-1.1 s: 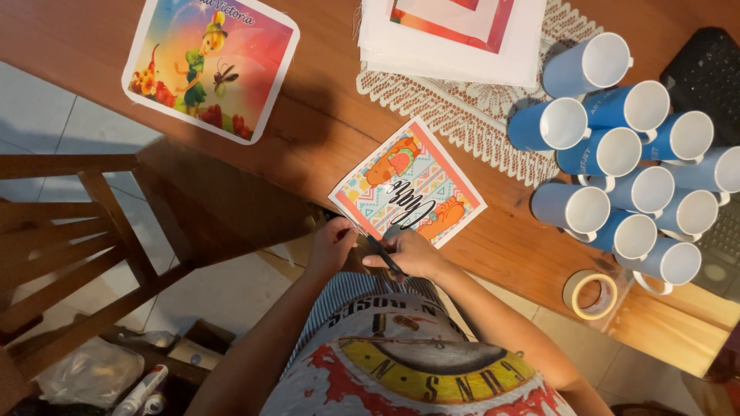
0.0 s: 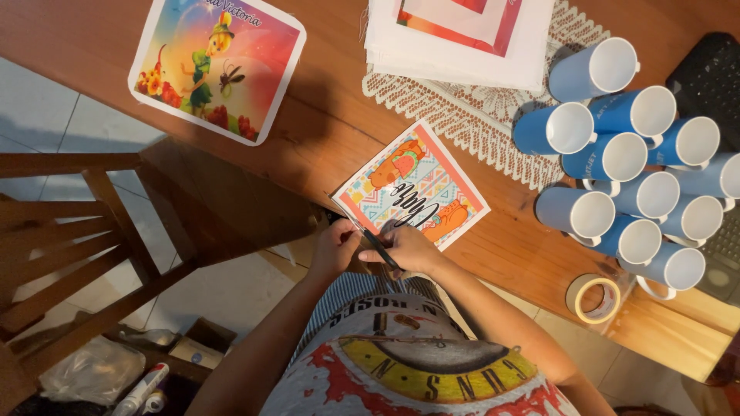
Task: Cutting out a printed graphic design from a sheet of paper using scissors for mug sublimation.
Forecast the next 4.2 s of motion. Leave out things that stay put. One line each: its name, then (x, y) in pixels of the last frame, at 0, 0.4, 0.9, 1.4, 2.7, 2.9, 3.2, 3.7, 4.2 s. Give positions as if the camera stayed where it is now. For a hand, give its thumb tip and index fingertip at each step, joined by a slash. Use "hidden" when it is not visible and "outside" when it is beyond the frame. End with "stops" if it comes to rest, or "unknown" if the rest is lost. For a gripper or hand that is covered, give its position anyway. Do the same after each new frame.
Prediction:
black-handled scissors: (373, 242) (372, 239) (369, 237) (367, 234) (470, 164) (497, 193) (525, 238) (503, 246) (468, 245)
printed Charo capybara design sheet: (410, 194) (411, 194) (411, 195) (412, 195) (424, 172) (424, 174) (427, 175) (436, 193) (443, 191)
left hand: (359, 235)/(357, 233) (359, 234)/(357, 233) (359, 235)/(357, 233) (359, 235)/(356, 235) (337, 248)/(342, 236) (379, 246)/(394, 229) (386, 243)/(406, 226) (391, 256)/(401, 239) (369, 187)/(382, 161)
right hand: (362, 259)/(384, 262) (368, 254)/(385, 258) (363, 254)/(380, 259) (366, 251)/(378, 255) (452, 172)/(472, 166) (475, 193)/(490, 193) (500, 234)/(509, 241) (483, 248)/(500, 240) (447, 259)/(452, 253)

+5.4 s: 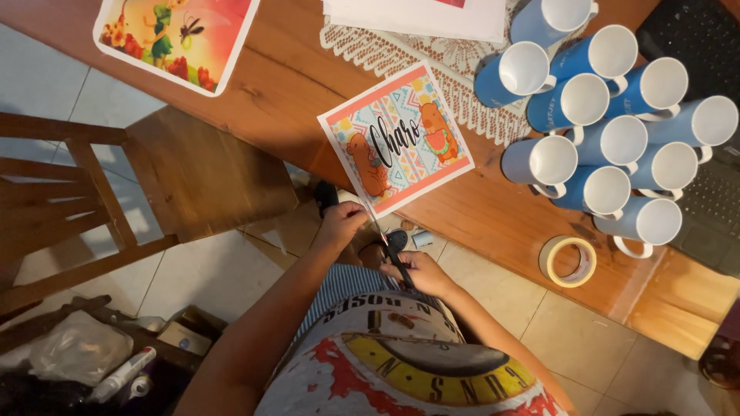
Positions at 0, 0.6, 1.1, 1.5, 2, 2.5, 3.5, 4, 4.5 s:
printed Charo capybara design sheet: (395, 140) (395, 140) (395, 140) (396, 144) (395, 147) (395, 147) (394, 150) stops
left hand: (369, 216)/(369, 215) (369, 218)/(369, 218) (368, 217)/(369, 219) (369, 224)/(369, 224) (370, 226)/(369, 225) (368, 219)/(368, 216) (368, 226)/(370, 225) (368, 227)/(370, 227) (368, 228)/(362, 235)

